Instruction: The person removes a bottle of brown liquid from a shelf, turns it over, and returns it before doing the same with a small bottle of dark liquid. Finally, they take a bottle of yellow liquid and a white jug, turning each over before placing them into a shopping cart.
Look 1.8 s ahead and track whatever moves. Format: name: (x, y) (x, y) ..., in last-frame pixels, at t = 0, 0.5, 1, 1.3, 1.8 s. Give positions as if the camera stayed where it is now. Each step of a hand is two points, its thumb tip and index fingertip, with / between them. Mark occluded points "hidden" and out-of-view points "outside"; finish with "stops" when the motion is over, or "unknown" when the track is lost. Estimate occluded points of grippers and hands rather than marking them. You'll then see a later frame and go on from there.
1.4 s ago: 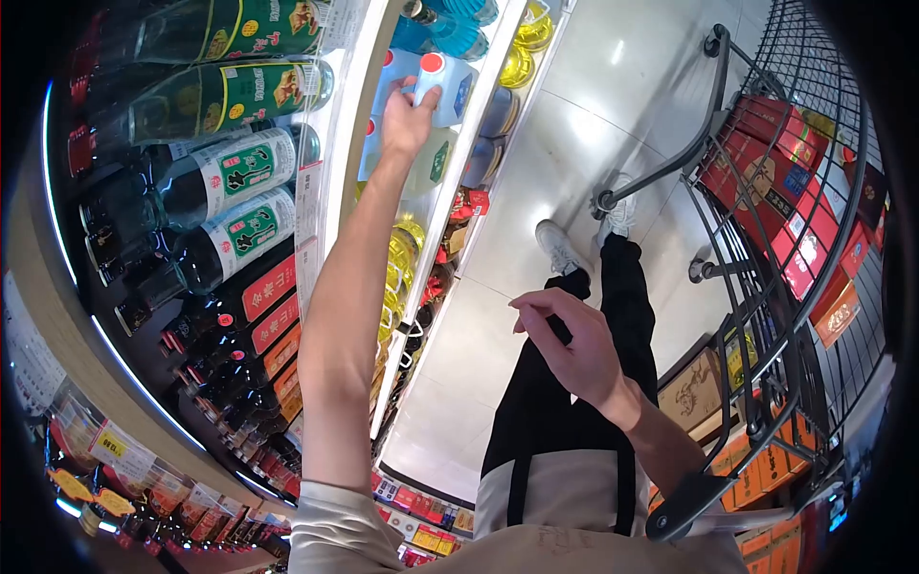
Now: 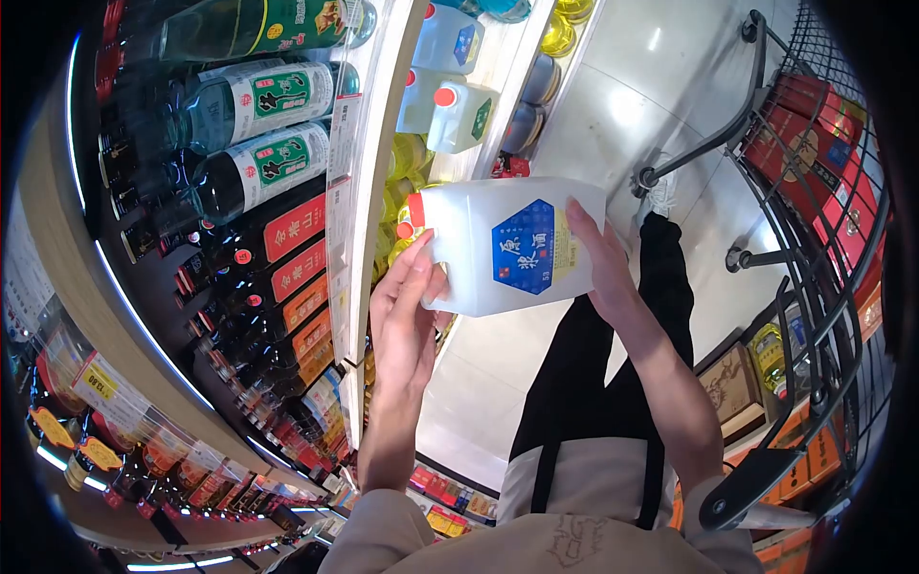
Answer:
white plastic jug with red cap and blue label: (510, 245) (514, 238) (523, 232) (517, 294) outside
left hand: (421, 259)/(433, 232) (428, 250)/(438, 228) (443, 251)/(446, 220) (426, 314)/(426, 271) outside
right hand: (573, 200)/(546, 202) (567, 188)/(553, 191) (577, 183)/(560, 185) (597, 254)/(567, 240) (518, 544)/(450, 494)

